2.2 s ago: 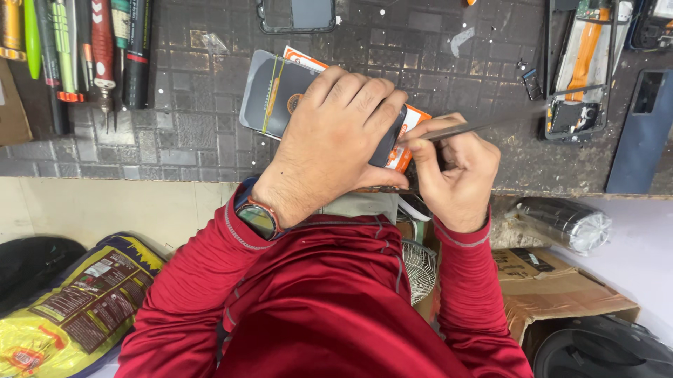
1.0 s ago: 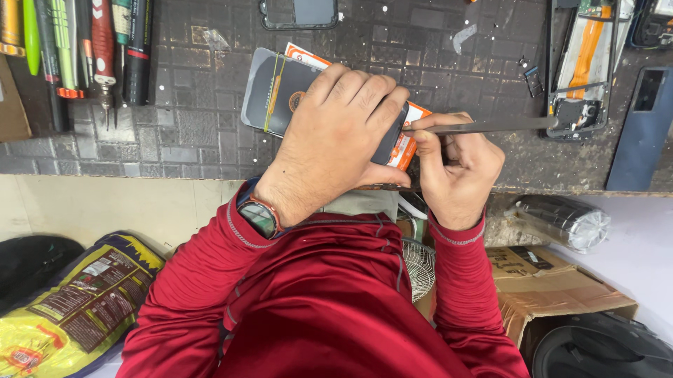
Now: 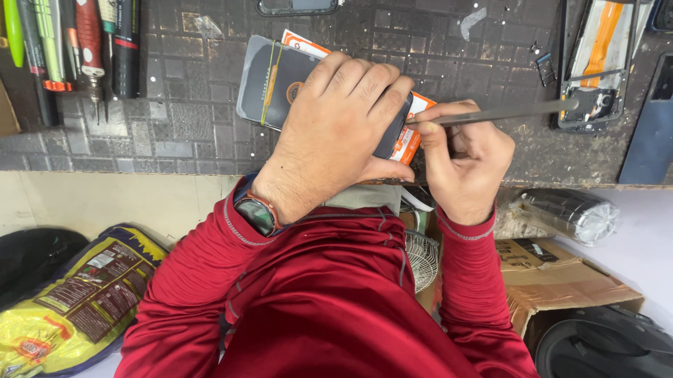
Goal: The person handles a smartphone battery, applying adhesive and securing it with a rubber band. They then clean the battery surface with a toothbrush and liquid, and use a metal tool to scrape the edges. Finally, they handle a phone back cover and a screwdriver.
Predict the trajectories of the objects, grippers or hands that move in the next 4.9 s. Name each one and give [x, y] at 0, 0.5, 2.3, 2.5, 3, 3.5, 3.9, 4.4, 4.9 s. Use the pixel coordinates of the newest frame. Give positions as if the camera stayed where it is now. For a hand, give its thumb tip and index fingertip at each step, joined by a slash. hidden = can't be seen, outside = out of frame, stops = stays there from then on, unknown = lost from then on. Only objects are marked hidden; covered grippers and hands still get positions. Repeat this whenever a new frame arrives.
smartphone with black MOXIE screen film: [324, 97] [324, 97] [324, 97] [324, 97] [324, 97] [317, 104] [317, 105] stops
long metal tweezers: [492, 113] [488, 129] hidden hidden hidden hidden hidden hidden hidden
orange and white toothbrush: hidden hidden outside outside [440, 161] [421, 179] [403, 174] [405, 160] [430, 179]
yellow rubber band: [269, 83] [269, 83] [269, 83] [269, 83] [269, 83] [263, 84] [264, 78] [262, 79] [255, 76]
yellow rubber band: hidden hidden hidden hidden hidden [373, 124] [375, 123] [373, 126] [355, 157]
left hand: [404, 182]/[404, 77] [406, 180]/[404, 77] [411, 168]/[402, 67] [407, 167]/[399, 69] [407, 167]/[397, 69] [377, 175]/[388, 67] [370, 168]/[385, 78] [369, 168]/[385, 81] [364, 170]/[394, 92]
right hand: [426, 119]/[429, 116] [417, 127]/[422, 125] outside [564, 11]/outside [435, 184]/[456, 139] [418, 198]/[441, 148] [401, 207]/[408, 143] [407, 199]/[414, 137] [432, 191]/[432, 157]

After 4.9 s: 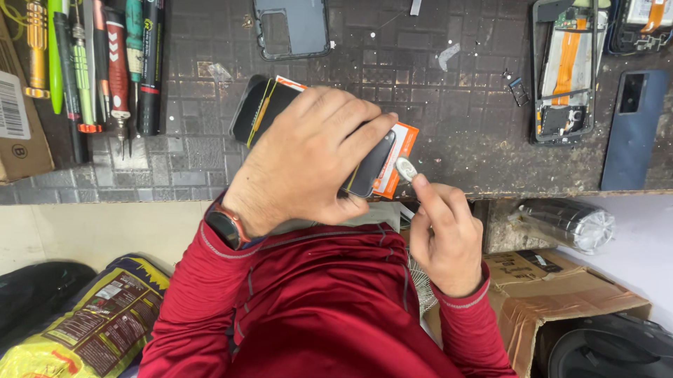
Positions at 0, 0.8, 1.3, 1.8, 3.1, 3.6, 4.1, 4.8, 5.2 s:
smartphone with black MOXIE screen film: [313, 136] [313, 145] [313, 147] [315, 147] [324, 145] [315, 138] [317, 143] [368, 225] [350, 210]
orange and white toothbrush: [425, 195] [400, 214] [399, 218] [401, 215] [416, 200] [402, 205] [412, 204] [462, 199] [452, 213]
yellow rubber band: [260, 111] [264, 114] [264, 118] [265, 116] [272, 117] [262, 113] [260, 115] hidden hidden
yellow rubber band: [353, 178] hidden hidden hidden hidden hidden hidden [359, 261] [372, 252]
left hand: [362, 190]/[385, 118] [368, 192]/[384, 141] [366, 198]/[383, 146] [370, 198]/[384, 144] [375, 190]/[390, 134] [374, 182]/[385, 124] [377, 185]/[382, 125] [385, 280]/[421, 210] [321, 219]/[405, 146]
right hand: [428, 207]/[425, 175] [401, 217]/[390, 196] [401, 217]/[390, 199] [400, 217]/[391, 194] [418, 202]/[415, 185] [413, 209]/[406, 186] [412, 209]/[415, 183] [397, 231]/[438, 172] [400, 230]/[421, 219]

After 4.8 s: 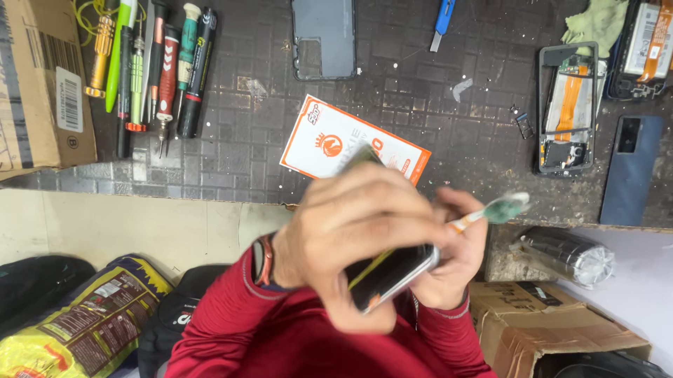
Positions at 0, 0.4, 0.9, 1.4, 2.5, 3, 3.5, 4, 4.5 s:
smartphone with black MOXIE screen film: [381, 236] [362, 223] [362, 196] [383, 215] [415, 202] [362, 168] [359, 165] [368, 172] [381, 189]
orange and white toothbrush: [469, 219] [458, 232] [507, 263] [449, 284] [427, 266] [503, 132] outside outside outside
yellow rubber band: hidden hidden [346, 151] hidden [449, 198] [355, 141] [340, 114] [357, 126] [377, 152]
yellow rubber band: [370, 269] [382, 262] [396, 255] [426, 271] [379, 161] [383, 219] [380, 230] [383, 227] [381, 236]
left hand: [393, 290]/[432, 225] [344, 223]/[420, 166] [325, 175]/[392, 138] [321, 218]/[360, 144] [414, 222]/[423, 194] [379, 158]/[367, 119] [350, 133]/[363, 120] [312, 136]/[375, 97] [375, 183]/[387, 138]
right hand: [404, 247]/[446, 195] [406, 248]/[427, 239] [411, 258]/[466, 220] [405, 251]/[430, 234] [417, 239]/[451, 251] [494, 152]/[509, 132] [487, 6]/outside [410, 177]/[415, 157] [389, 155]/[393, 146]

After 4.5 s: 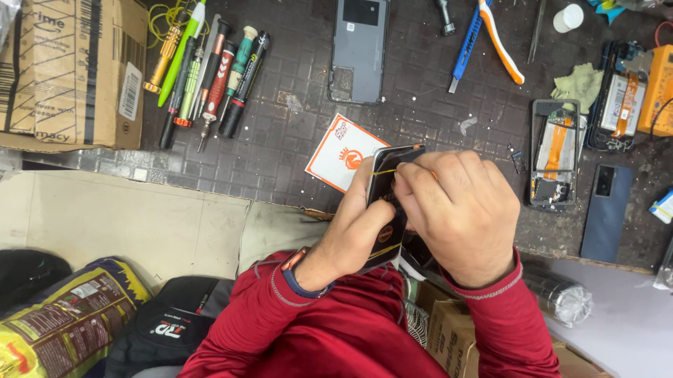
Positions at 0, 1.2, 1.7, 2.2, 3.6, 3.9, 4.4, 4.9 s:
smartphone with black MOXIE screen film: [387, 208] [368, 201] [345, 211] [308, 190] [305, 181] [246, 168] [242, 199] [251, 198]
yellow rubber band: [391, 171] hidden [378, 57] [317, 44] stops
yellow rubber band: [384, 252] [367, 253] [350, 260] [319, 245] [336, 235] [316, 167] [276, 32] [291, 34]
orange and white MOXIE box: [371, 173] [371, 173] [371, 173] [371, 173] [371, 173] [371, 173] [333, 108] [335, 107]
left hand: [383, 202]/[397, 163] [359, 188]/[392, 151] [316, 183]/[364, 158] [288, 170]/[328, 148] [295, 155]/[316, 130] [224, 155]/[235, 114] [213, 191]/[227, 151] [225, 191]/[245, 153]
right hand: [401, 176]/[407, 167] [499, 84]/[503, 86] [385, 51]/[396, 36] [347, 249]/[331, 230] [350, 255]/[346, 247] [383, 252]/[387, 257] [295, 64]/[298, 47] [334, 156]/[346, 103]

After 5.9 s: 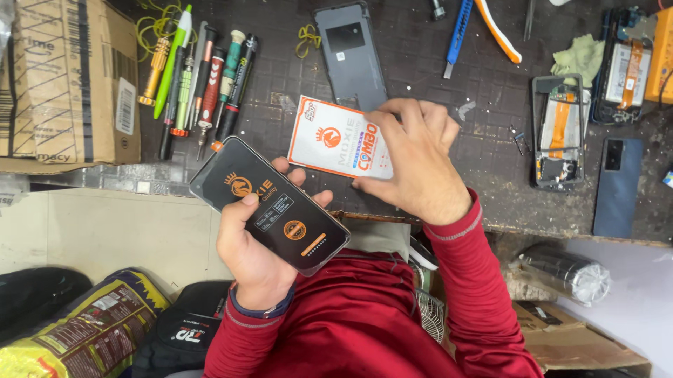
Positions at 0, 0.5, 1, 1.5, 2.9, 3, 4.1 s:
smartphone with black MOXIE screen film: [269, 205] [265, 201] [271, 186] [372, 159] [391, 173] [390, 172] [395, 144]
orange and white MOXIE box: [357, 141] [357, 142] [412, 180] [397, 174] [400, 174] [400, 174] [399, 167]
left hand: [246, 198]/[267, 161] [240, 194]/[260, 155] [254, 168]/[274, 141] [386, 154]/[389, 123] [390, 214]/[410, 139] [385, 214]/[402, 141] [313, 100]/[361, 40]
right hand: [361, 185]/[366, 122] [358, 182]/[361, 114] [412, 218]/[417, 152] [403, 211]/[422, 148] [462, 181]/[470, 151] [438, 195]/[462, 152] [400, 203]/[435, 141]

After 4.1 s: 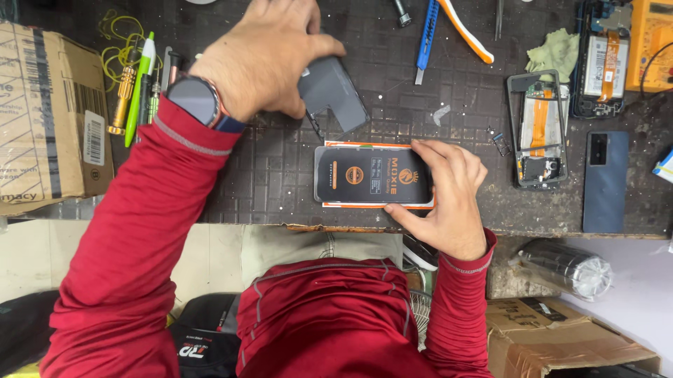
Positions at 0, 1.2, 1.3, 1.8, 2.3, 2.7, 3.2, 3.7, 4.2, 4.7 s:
orange and white MOXIE box: [381, 174] [382, 156] stops
grey phone back cover: [326, 84] [375, 222] [385, 239] [391, 259] [385, 265] [386, 268] [374, 264] [376, 280] [369, 271] [375, 260]
left hand: [293, 112]/[336, 49] [366, 221]/[372, 187] [378, 242]/[379, 217] [377, 269]/[367, 259] [371, 274]/[359, 270] [373, 274]/[364, 272] [367, 273]/[350, 274] [369, 285]/[353, 285] [364, 280]/[347, 278] [367, 268]/[356, 267]
right hand: [387, 209]/[416, 145] [449, 176]/[464, 156] [460, 191]/[461, 177] [429, 226]/[430, 218] [422, 233]/[427, 231] [419, 230]/[425, 231] [416, 224]/[422, 229] [444, 226]/[438, 230] [469, 243]/[458, 243] [402, 226]/[409, 218]

